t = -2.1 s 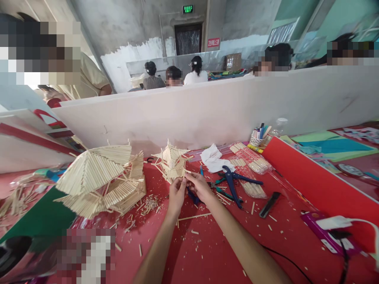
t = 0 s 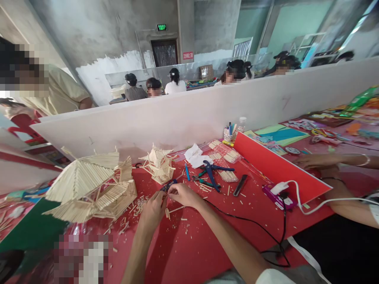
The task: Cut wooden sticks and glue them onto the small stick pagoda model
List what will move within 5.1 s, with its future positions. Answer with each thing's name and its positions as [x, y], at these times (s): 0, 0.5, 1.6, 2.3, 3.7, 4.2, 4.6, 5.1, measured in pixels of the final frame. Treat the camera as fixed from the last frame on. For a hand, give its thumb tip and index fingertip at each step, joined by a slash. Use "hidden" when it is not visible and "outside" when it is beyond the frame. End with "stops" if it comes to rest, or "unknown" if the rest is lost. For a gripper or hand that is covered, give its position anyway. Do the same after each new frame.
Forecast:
short wooden stick: [167, 194] [161, 196] [160, 194] [161, 196] [153, 194] [156, 194] [162, 193] [169, 177]
blue-handled stick cutter: [211, 172] [211, 172] [202, 171] [172, 196] [166, 194] [202, 178] [208, 171] [208, 171]
left hand: [165, 198]/[168, 198] [164, 198]/[164, 202] [160, 194]/[161, 198] [163, 195]/[163, 200] [152, 195]/[154, 198] [155, 195]/[158, 194] [159, 196]/[161, 195] [166, 184]/[171, 181]
right hand: [169, 196]/[167, 197] [181, 182]/[179, 182] [204, 175]/[204, 180] [177, 201]/[177, 204] [171, 198]/[177, 201] [204, 183]/[210, 179] [206, 179]/[213, 171] [173, 176]/[170, 176]

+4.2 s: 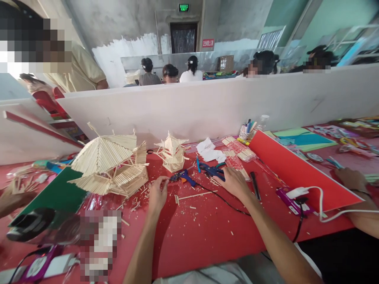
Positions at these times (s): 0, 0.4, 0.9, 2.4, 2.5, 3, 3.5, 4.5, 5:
short wooden stick: [168, 180] [175, 179] [185, 165] [183, 160] hidden hidden hidden hidden hidden
left hand: [168, 181]/[170, 180] [172, 182]/[174, 181] [181, 171]/[186, 169] [182, 164]/[184, 164] [182, 164]/[184, 163] [183, 163]/[183, 161] stops
right hand: [215, 176]/[222, 173] [217, 173]/[225, 166] [189, 164]/[185, 164] [187, 156]/[184, 157] [186, 158]/[185, 159] [185, 159]/[186, 161] [186, 159]/[186, 160] stops

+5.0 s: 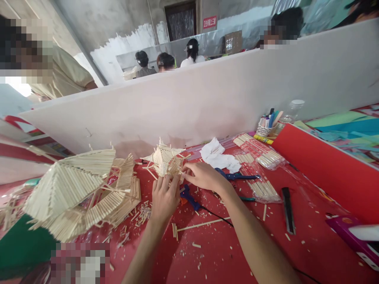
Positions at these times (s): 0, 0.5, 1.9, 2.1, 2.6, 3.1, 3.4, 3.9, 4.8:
short wooden stick: hidden hidden hidden hidden [160, 197] [167, 195] [168, 192] [173, 191] [171, 192]
blue hot glue gun: [188, 196] [188, 196] [180, 196] [181, 196] [201, 203] [185, 190] [181, 184] [184, 180] [193, 179]
left hand: [176, 183]/[179, 177] [179, 186]/[182, 183] [142, 208]/[145, 208] [142, 197]/[149, 196] [155, 197]/[160, 198] [163, 194]/[170, 194] [167, 193]/[174, 194] [171, 192]/[177, 192] [169, 189]/[171, 192]
right hand: [182, 175]/[182, 174] [184, 174]/[183, 172] [185, 204]/[193, 196] [191, 203]/[197, 201] [208, 214]/[208, 211] [180, 204]/[183, 199] [175, 199]/[180, 193] [179, 198]/[183, 192] [192, 195]/[195, 192]

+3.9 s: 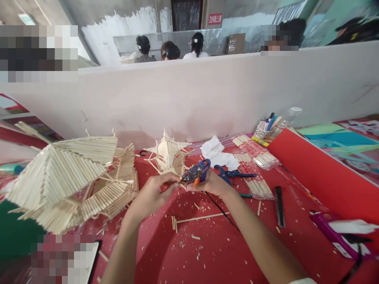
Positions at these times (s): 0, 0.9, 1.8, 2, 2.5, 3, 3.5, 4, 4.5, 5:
blue hot glue gun: [197, 173] [205, 172] [209, 176] [209, 176] [206, 175] [206, 176] [205, 176] [206, 177] [205, 177] [208, 173]
right hand: [186, 191]/[188, 186] [199, 189]/[201, 186] [204, 182]/[206, 177] [204, 181]/[209, 177] [204, 178]/[208, 176] [204, 179]/[209, 178] [207, 178]/[209, 177] [206, 180]/[207, 177] stops

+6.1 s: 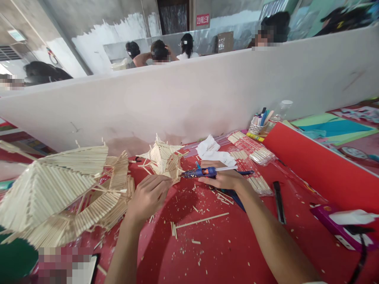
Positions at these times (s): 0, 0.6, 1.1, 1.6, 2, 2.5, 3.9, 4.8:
left hand: [166, 186]/[172, 186] [168, 185]/[175, 185] [172, 183]/[179, 182] [174, 185]/[183, 182] [174, 182]/[180, 181] [177, 180]/[180, 181] [176, 179]/[178, 177] [175, 178]/[179, 177]

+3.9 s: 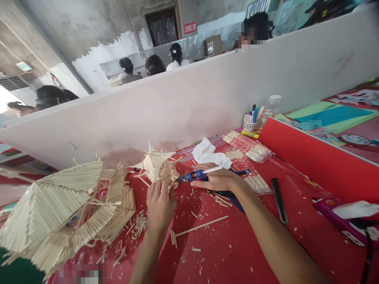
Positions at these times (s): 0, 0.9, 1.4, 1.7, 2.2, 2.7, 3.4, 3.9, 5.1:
left hand: [170, 186]/[172, 184] [169, 186]/[172, 185] [169, 187]/[172, 185] [170, 187]/[170, 186] [170, 189]/[170, 185] [153, 192]/[156, 188] [156, 194]/[157, 189] [168, 190]/[165, 184] [171, 187]/[167, 182]

